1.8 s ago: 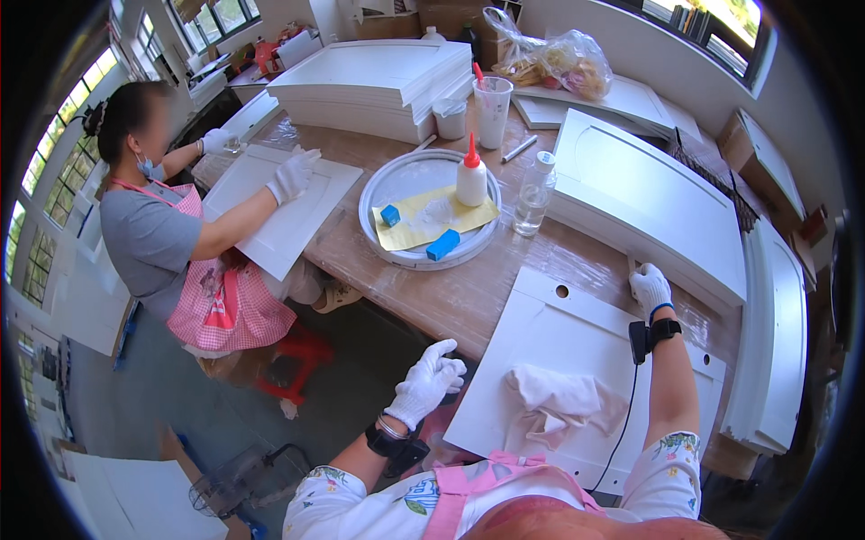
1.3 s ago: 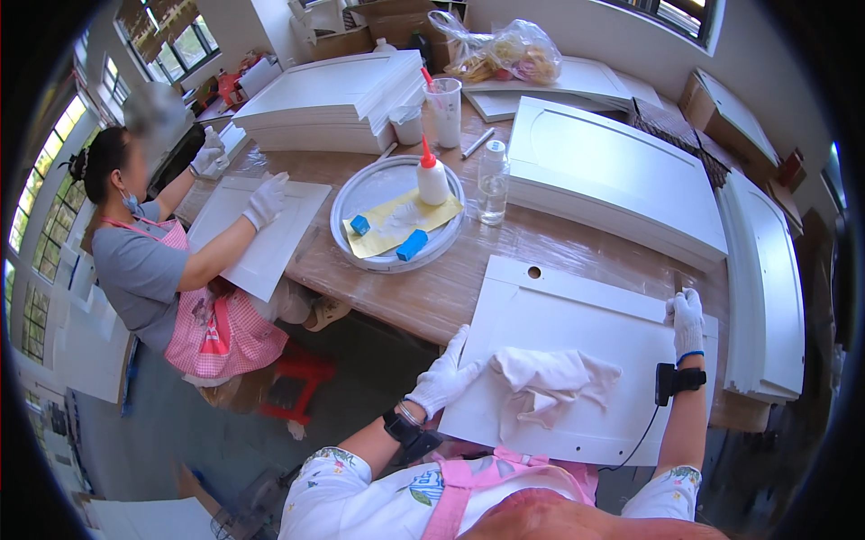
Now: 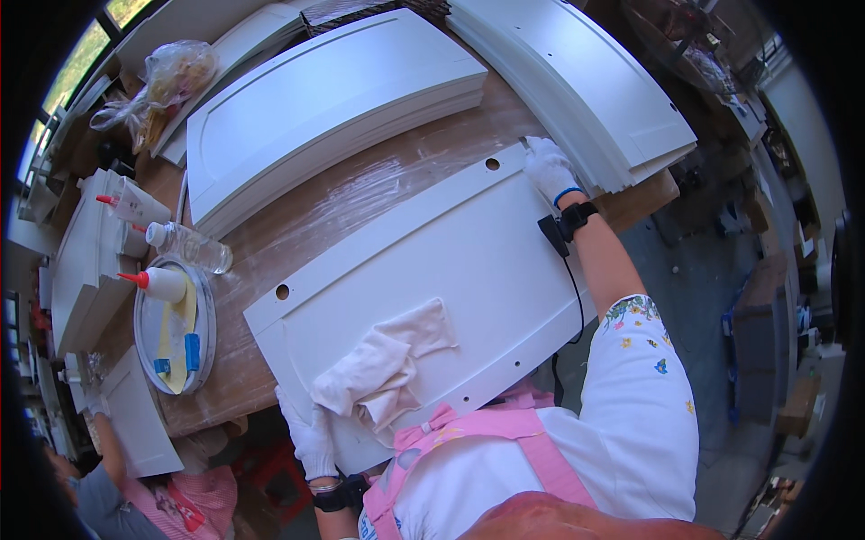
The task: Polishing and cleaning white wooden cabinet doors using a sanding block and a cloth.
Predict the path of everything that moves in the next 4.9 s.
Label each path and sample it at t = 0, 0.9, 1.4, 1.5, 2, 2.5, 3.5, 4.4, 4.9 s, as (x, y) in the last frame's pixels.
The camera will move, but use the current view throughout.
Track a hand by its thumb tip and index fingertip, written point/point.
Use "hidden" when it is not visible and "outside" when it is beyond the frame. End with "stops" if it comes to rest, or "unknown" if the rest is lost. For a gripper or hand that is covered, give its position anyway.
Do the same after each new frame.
small metal scraper blade: (524, 142) (444, 185) (391, 218) (380, 225) (320, 256) hidden hidden hidden hidden
left hand: (320, 399)/(278, 385) (319, 400)/(279, 385) (320, 398)/(281, 385) (322, 396)/(283, 385) (326, 393)/(288, 379) (322, 400)/(277, 380) (345, 413)/(311, 389) stops
right hand: (527, 150)/(528, 138) (517, 160)/(518, 148) (454, 191)/(451, 181) (410, 214)/(404, 202) (347, 265)/(335, 247) (345, 254)/(342, 237) (339, 262)/(341, 243) (299, 287)/(298, 260) (278, 293)/(283, 274)

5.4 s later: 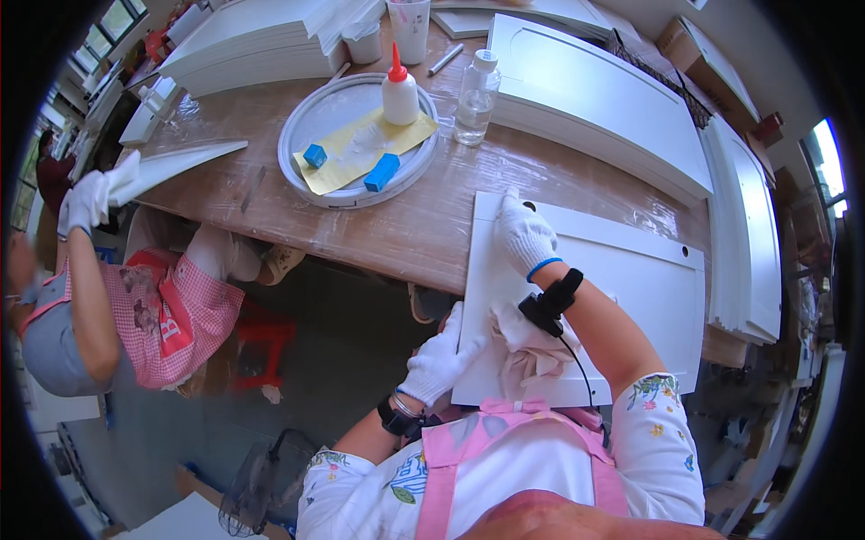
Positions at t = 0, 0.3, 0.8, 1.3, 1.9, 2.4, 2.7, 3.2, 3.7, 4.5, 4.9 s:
white cabinet door with hinge holes: (584, 300) (588, 307) (588, 309) (584, 298) (579, 297) (579, 295) (576, 296) (560, 286) (571, 311) (570, 301) (581, 293)
small metal scraper blade: hidden (488, 195) (492, 200) (483, 202) (627, 204) (621, 215) (610, 210) (613, 217) (548, 183) (661, 271) (698, 309)
left hand: (479, 345)/(451, 308) (478, 343)/(449, 304) (478, 342)/(448, 305) (476, 339)/(447, 308) (459, 290)/(435, 261) (533, 225)/(532, 189) (550, 231)/(548, 199) (498, 218)/(488, 181) (527, 206)/(526, 201) (450, 368)/(446, 356) (459, 349)/(459, 339)
right hand: (504, 220)/(511, 199) (491, 215)/(497, 197) (501, 217)/(505, 204) (492, 214)/(492, 197) (623, 211)/(615, 216) (613, 212)/(609, 218) (614, 214)/(612, 219) (614, 209)/(614, 215) (559, 193)/(561, 193) (699, 294)/(694, 290) (698, 322)/(698, 321)

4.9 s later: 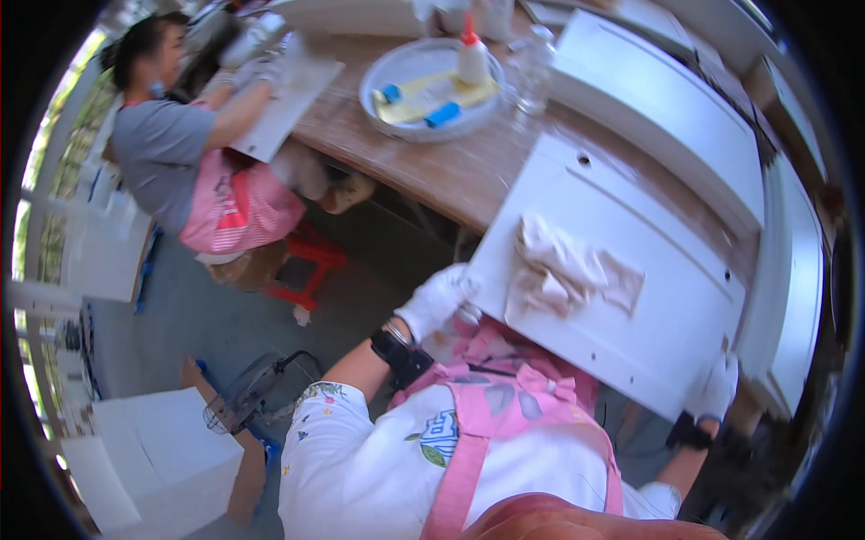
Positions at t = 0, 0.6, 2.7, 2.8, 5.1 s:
white wiping cloth: (570, 273) (570, 273) (620, 212) (620, 217) (674, 295)
small metal scraper blade: (724, 346) (625, 290) hidden hidden hidden
clear plastic bottle with white cap: (535, 70) (535, 70) (535, 70) (535, 70) (483, 220)
left hand: (479, 280)/(484, 277) (464, 295)/(474, 275) (566, 107)/(514, 62) (572, 102)/(521, 61) (465, 237)/(472, 184)
right hand: (721, 358)/(721, 360) (626, 308)/(625, 303) (612, 217)/(613, 179) (613, 223)/(614, 187) (625, 303)/(647, 253)

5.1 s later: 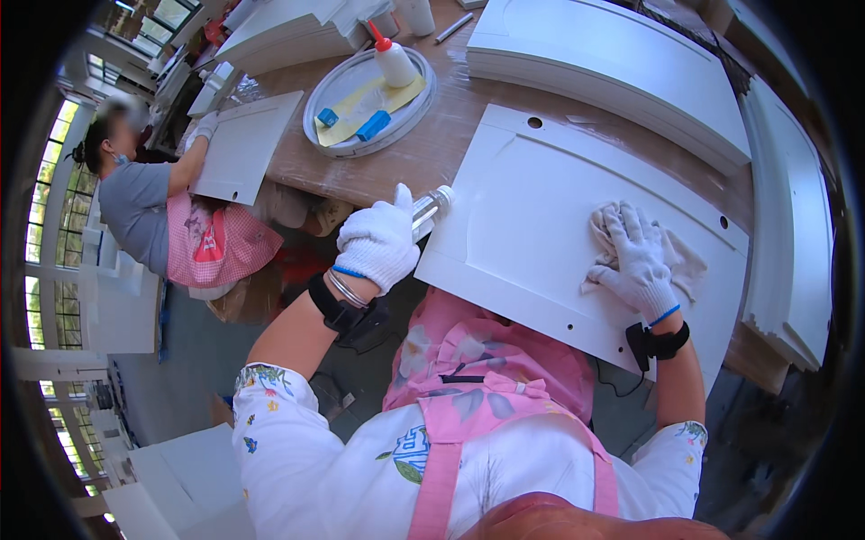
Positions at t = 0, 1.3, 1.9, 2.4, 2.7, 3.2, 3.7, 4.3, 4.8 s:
white wiping cloth: (646, 254) (631, 233) (500, 225) (501, 167) (502, 196) (506, 199) (514, 149) (497, 197) (533, 138)
clear plastic bottle with white cap: (416, 219) (466, 66) stops
left hand: (401, 240)/(396, 186) (433, 154)/(408, 127) (439, 271)/(454, 265) (445, 272)/(460, 270) (444, 274)/(458, 271) (436, 275)/(447, 276) (441, 275)/(452, 279) (441, 281)/(450, 283) (442, 282)/(451, 284)
right hand: (597, 271)/(611, 211) (615, 232)/(611, 212) (466, 254)/(462, 242) (490, 179)/(487, 162) (480, 211)/(477, 206) (490, 204)/(491, 198) (491, 135)/(484, 127) (484, 196)/(477, 189) (519, 125)/(518, 122)

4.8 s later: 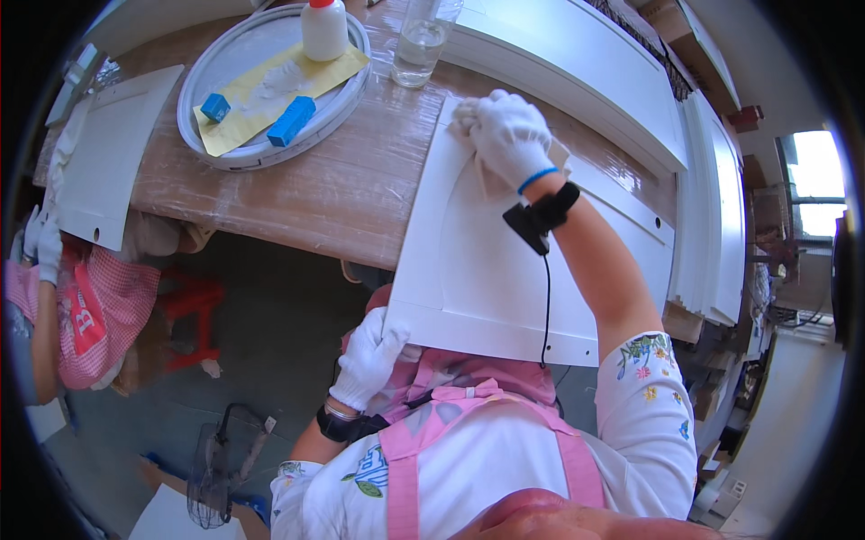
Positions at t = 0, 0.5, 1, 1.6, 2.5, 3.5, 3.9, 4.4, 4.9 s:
white wiping cloth: (489, 142) (498, 164) (462, 161) (543, 178) (473, 199) (469, 196) (467, 211) (469, 191) (457, 227)
right hand: (474, 125)/(471, 120) (476, 146)/(483, 137) (412, 170)/(414, 160) (528, 151)/(532, 144) (437, 184)/(432, 171) (435, 183)/(426, 171) (434, 202)/(427, 186) (437, 187)/(426, 172) (432, 236)/(415, 220)

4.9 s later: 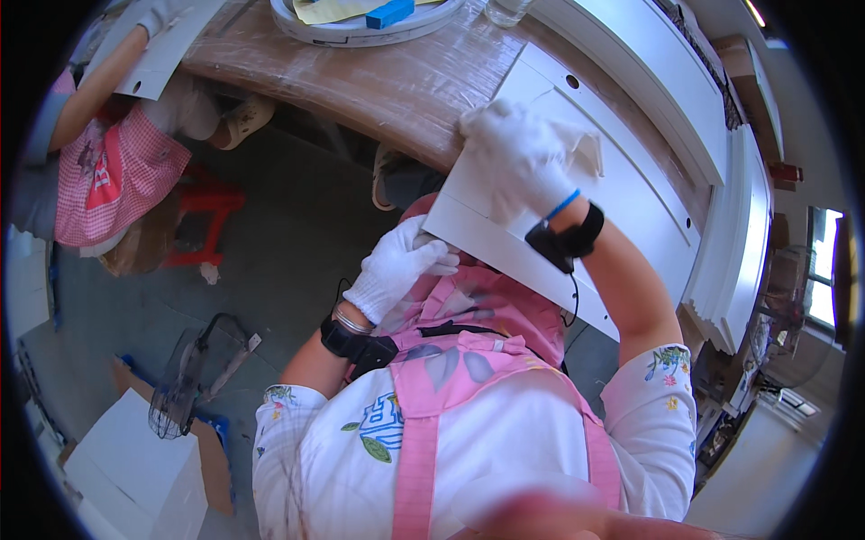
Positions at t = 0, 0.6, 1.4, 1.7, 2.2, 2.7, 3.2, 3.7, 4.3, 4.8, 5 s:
white cabinet door with hinge holes: (570, 192) (571, 191) (572, 196) (570, 197) (586, 215) (584, 222) (572, 227) (562, 218) (569, 220) stops
white wiping cloth: (520, 155) (512, 177) (525, 207) (521, 210) (573, 253) (583, 293) (642, 353) (637, 346) (641, 357) (647, 353) (650, 346)
left hand: (441, 244)/(446, 224) (444, 238)/(448, 222) (423, 252)/(449, 215) (421, 251)/(442, 215) (405, 240)/(426, 211) (449, 179)/(439, 183) (438, 170)/(430, 173) (422, 166)/(413, 166) stops
right hand: (494, 157)/(482, 137) (449, 198)/(442, 189) (453, 254)/(447, 247) (456, 259)/(442, 246) (507, 286)/(501, 274) (507, 294)/(509, 281) (606, 342)/(612, 342) (642, 340)/(649, 336) (648, 349)/(650, 343) (653, 344)/(655, 338) (657, 338)/(659, 333)

